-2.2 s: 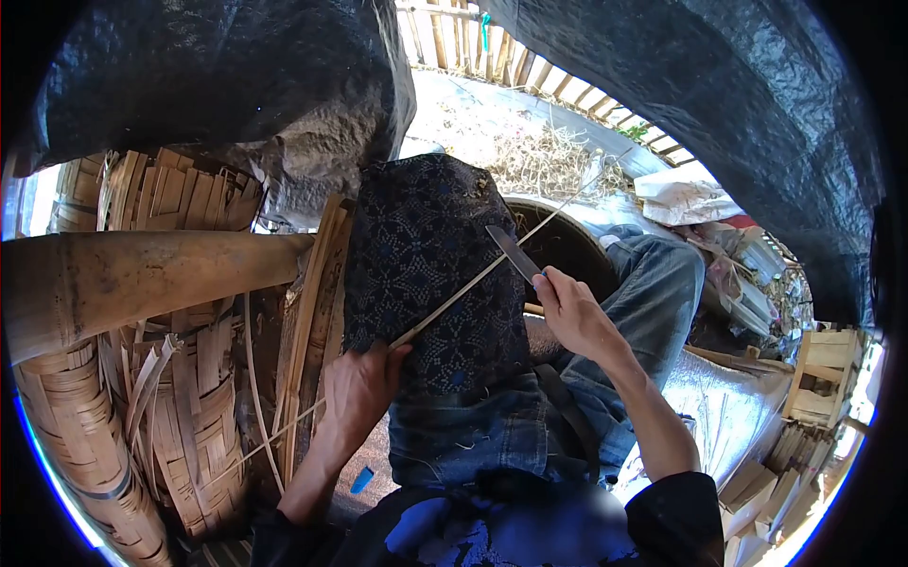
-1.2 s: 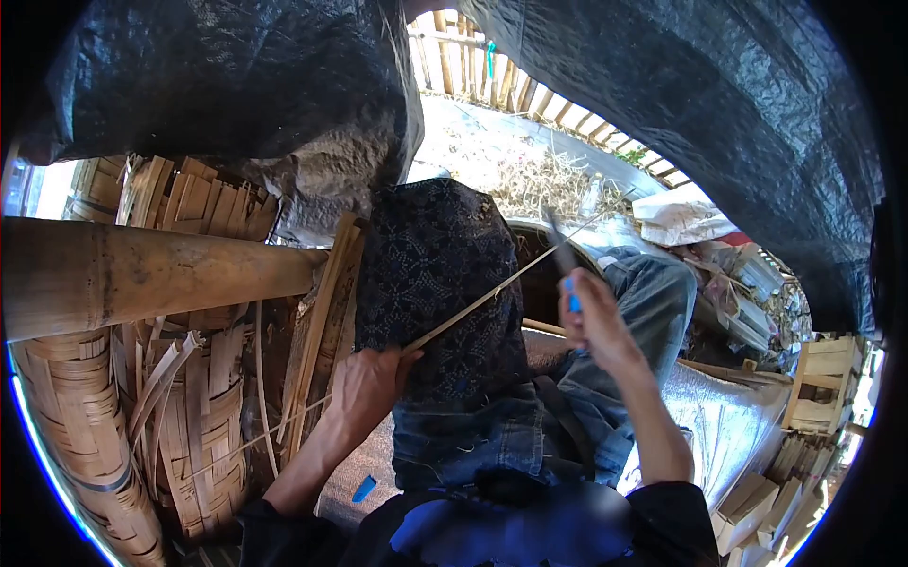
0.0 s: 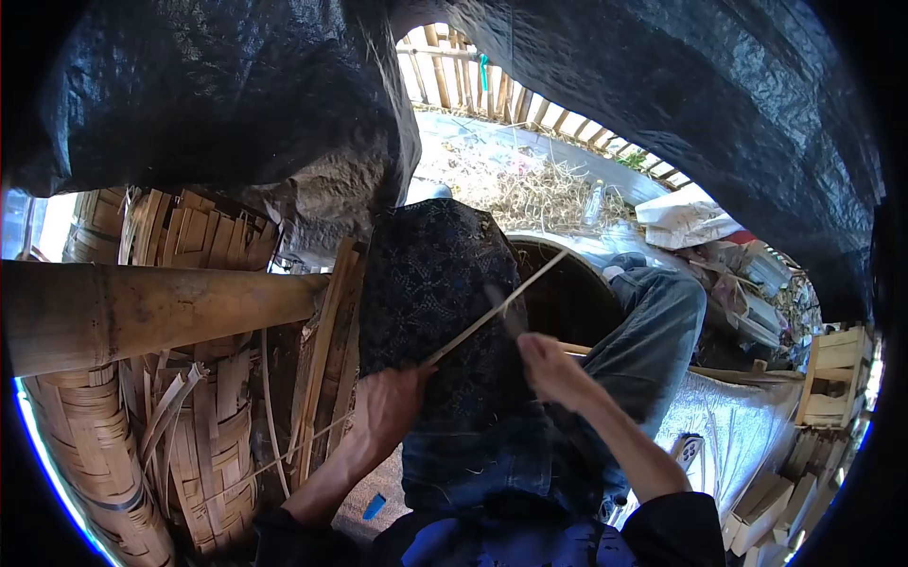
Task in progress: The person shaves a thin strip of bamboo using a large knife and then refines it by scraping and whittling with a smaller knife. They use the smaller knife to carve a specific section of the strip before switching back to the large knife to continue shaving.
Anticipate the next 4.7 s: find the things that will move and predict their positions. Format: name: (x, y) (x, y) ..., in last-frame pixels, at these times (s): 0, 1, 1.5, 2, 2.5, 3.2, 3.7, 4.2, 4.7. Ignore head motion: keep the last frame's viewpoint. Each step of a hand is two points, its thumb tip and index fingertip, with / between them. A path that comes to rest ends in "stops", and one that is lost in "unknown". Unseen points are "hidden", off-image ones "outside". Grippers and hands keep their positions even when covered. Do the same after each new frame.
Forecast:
thin bamboo strip: (437, 356) (435, 367) (440, 370) (481, 364) (477, 351) (477, 348) (473, 343) (477, 343) (469, 343)
small knife with blue handle: (511, 318) (482, 350) (472, 367) (510, 363) (504, 350) (493, 349) (576, 281) (507, 321) (485, 374)
left hand: (431, 369)/(407, 384) (427, 377)/(407, 387) (421, 386)/(411, 381) (463, 359)/(475, 381) (469, 354)/(472, 377) (469, 350)/(477, 366) (469, 356)/(470, 363) (471, 357)/(473, 362) (454, 350)/(469, 368)
right hand: (522, 338)/(525, 361) (499, 365)/(508, 386) (489, 380)/(500, 393) (533, 375)/(530, 384) (511, 366)/(518, 359) (494, 362)/(503, 353) (573, 275)/(553, 299) (495, 355)/(496, 360) (497, 355)/(493, 346)

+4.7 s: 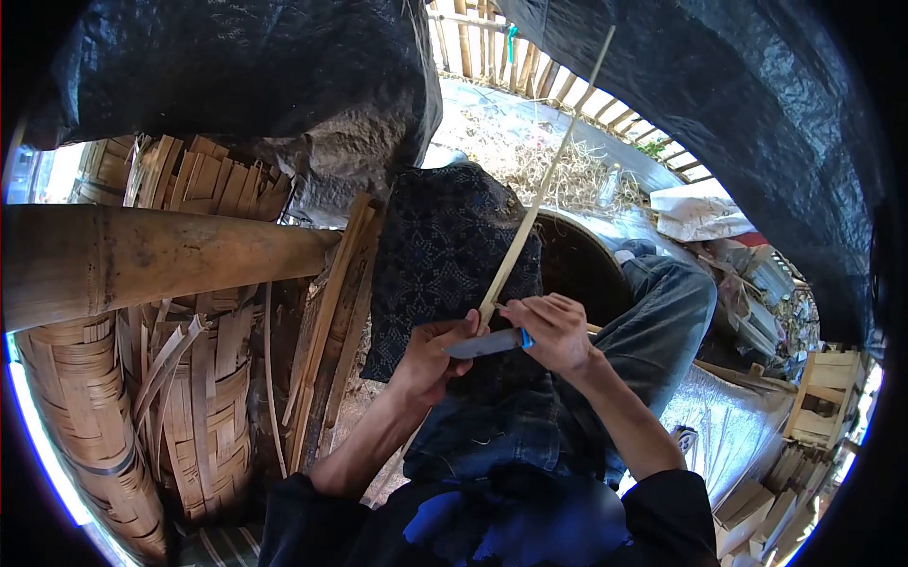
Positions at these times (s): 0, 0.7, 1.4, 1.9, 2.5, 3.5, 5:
thin bamboo strip: (487, 308) (479, 285) (731, 328) (661, 285) (511, 189) (472, 235) (501, 247)
small knife with blue handle: (499, 342) (634, 261) (804, 366) (678, 292) (528, 194) (538, 300) (521, 282)
left hand: (471, 314)/(483, 334) (493, 287)/(469, 292) (735, 346)/(713, 322) (606, 355)/(604, 353) (467, 305)/(481, 322) (451, 312)/(460, 326) (461, 297)/(460, 327)
right hand: (513, 323)/(511, 313) (625, 272)/(630, 254) (796, 363)/(803, 353) (659, 291)/(660, 305) (511, 153)/(508, 164) (545, 329)/(550, 333) (533, 306)/(541, 301)

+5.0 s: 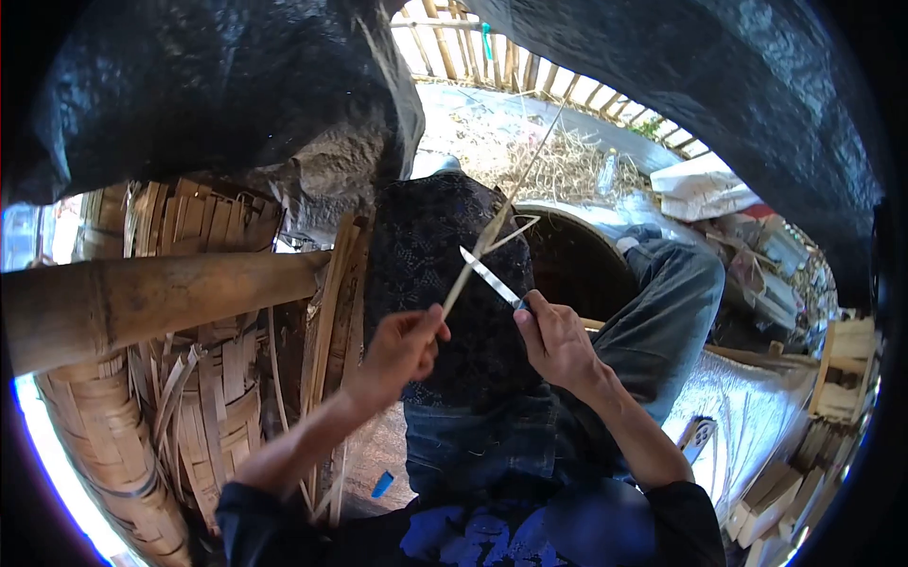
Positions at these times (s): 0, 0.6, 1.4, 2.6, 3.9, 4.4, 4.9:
thin bamboo strip: (477, 255) (479, 271) (486, 284) (483, 278) (476, 284) (473, 297) (470, 300)
small knife with blue handle: (502, 289) (494, 295) (533, 271) (538, 282) (504, 302) (496, 310) (499, 319)
left hand: (440, 310)/(442, 340) (458, 351)/(468, 376) (456, 354)/(472, 372) (460, 352)/(474, 367) (440, 362)/(456, 384) (451, 358)/(470, 382) (442, 356)/(455, 379)
right hand: (516, 313)/(526, 307) (500, 312)/(524, 312) (563, 279)/(562, 276) (571, 264)/(532, 299) (525, 304)/(526, 331) (514, 319)/(518, 316) (515, 330)/(524, 336)

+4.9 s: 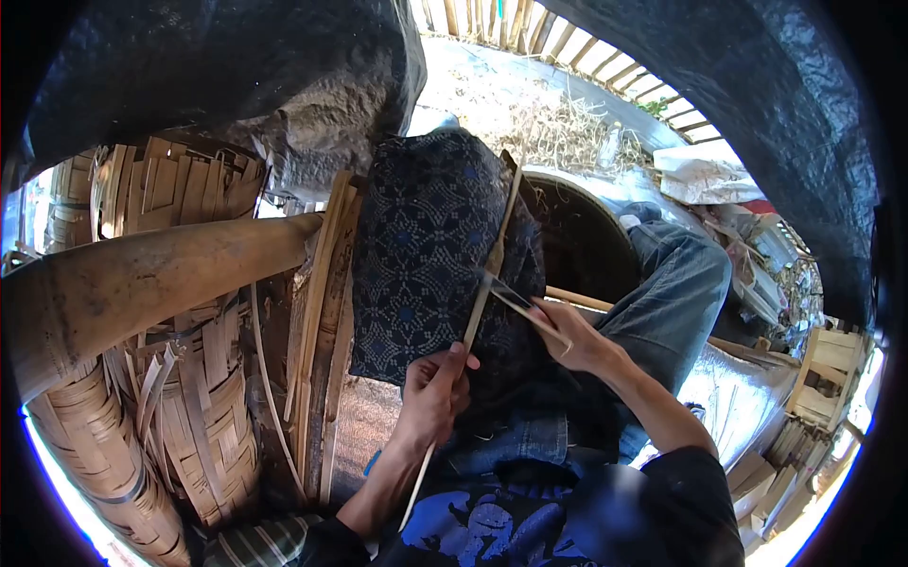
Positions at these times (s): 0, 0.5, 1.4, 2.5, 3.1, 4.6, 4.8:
thin bamboo strip: (488, 278) (483, 274) (504, 273) (496, 261) (488, 263) (496, 262) (499, 266)
small knife with blue handle: (514, 298) (498, 284) (635, 265) (511, 310) (504, 320) (499, 276) (505, 298)
left hand: (455, 340)/(469, 365) (451, 342)/(469, 368) (475, 344)/(489, 372) (468, 333)/(481, 360) (457, 331)/(474, 361) (467, 337)/(479, 366) (469, 337)/(481, 366)
right hand: (532, 311)/(538, 316) (515, 303)/(525, 317) (631, 277)/(634, 268) (527, 326)/(539, 314) (520, 340)/(539, 332) (525, 292)/(535, 304) (518, 328)/(536, 318)

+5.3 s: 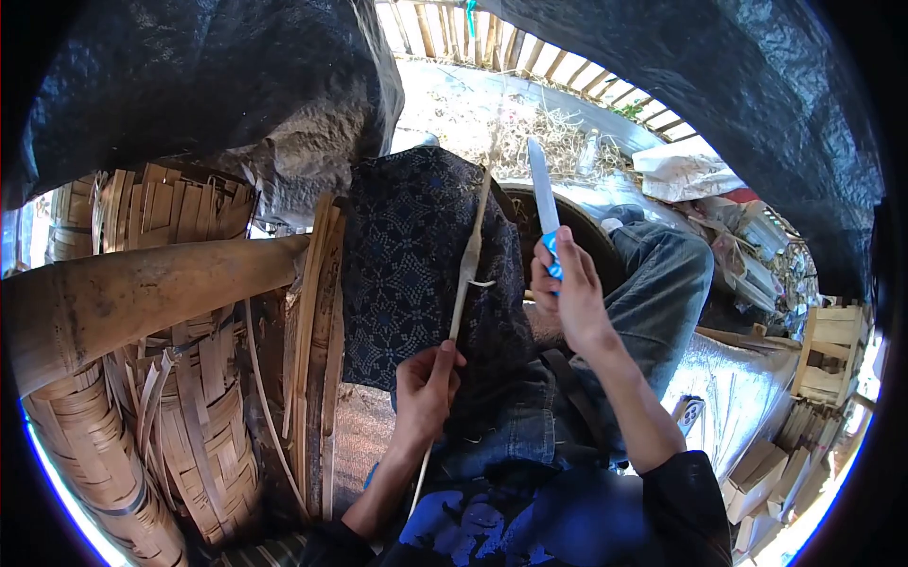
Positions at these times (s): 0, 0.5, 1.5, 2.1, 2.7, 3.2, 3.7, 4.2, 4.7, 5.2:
thin bamboo strip: (468, 269) (471, 272) (463, 268) (454, 260) (465, 264) (460, 264) (459, 258) (447, 259) stops
small knife with blue handle: (548, 220) (491, 292) (491, 285) (483, 293) (466, 281) (555, 211) (486, 269) (471, 278) (481, 278) (502, 289)
left hand: (447, 342)/(463, 365) (454, 343)/(468, 367) (440, 335)/(454, 359) (424, 333)/(445, 359) (437, 335)/(456, 357) (440, 333)/(457, 361) (435, 332)/(452, 360) (428, 328)/(445, 354) (427, 323)/(443, 349) (423, 323)/(441, 346)
right hand: (562, 229)/(544, 272) (510, 297)/(526, 326) (520, 283)/(516, 305) (506, 320)/(510, 309) (481, 308)/(498, 292) (566, 223)/(543, 245) (506, 278)/(510, 273) (490, 285)/(503, 292) (503, 268)/(510, 299) (527, 290)/(529, 298)

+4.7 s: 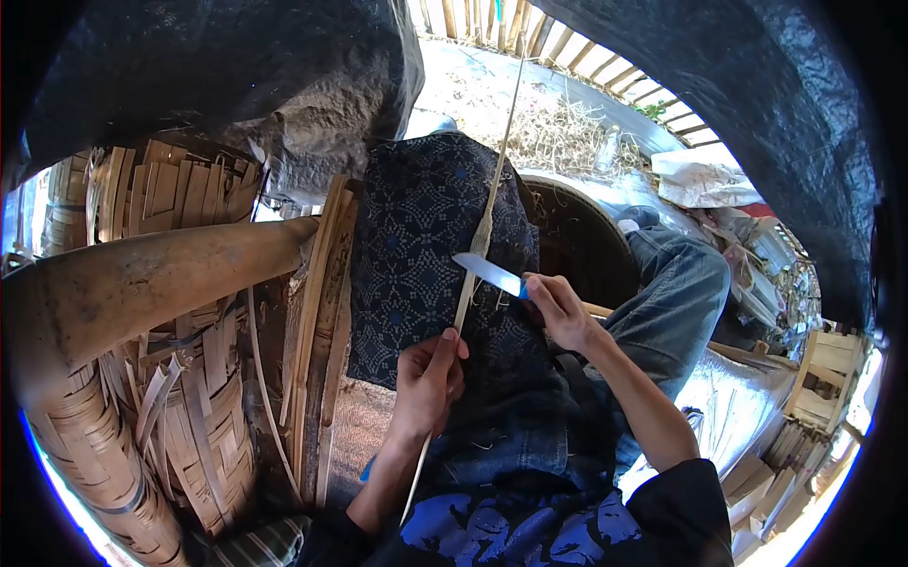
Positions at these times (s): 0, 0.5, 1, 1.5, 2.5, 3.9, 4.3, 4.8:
thin bamboo strip: (477, 254) (474, 253) (474, 253) (474, 255) (466, 257) (487, 259) (543, 278) (540, 274)
small knife with blue handle: (505, 281) (528, 296) (597, 235) (491, 279) (503, 285) (467, 288) (579, 231) (566, 256)
left hand: (448, 328)/(463, 356) (444, 327)/(461, 353) (445, 328)/(462, 355) (440, 330)/(457, 353) (435, 329)/(452, 355) (459, 333)/(474, 360) (509, 352)/(509, 377) (505, 353)/(506, 377)
right hand: (529, 273)/(533, 304) (555, 301)/(553, 307) (596, 260)/(578, 275) (509, 295)/(522, 286) (518, 301)/(533, 291) (484, 297)/(487, 288) (573, 266)/(562, 283) (554, 290)/(552, 307)

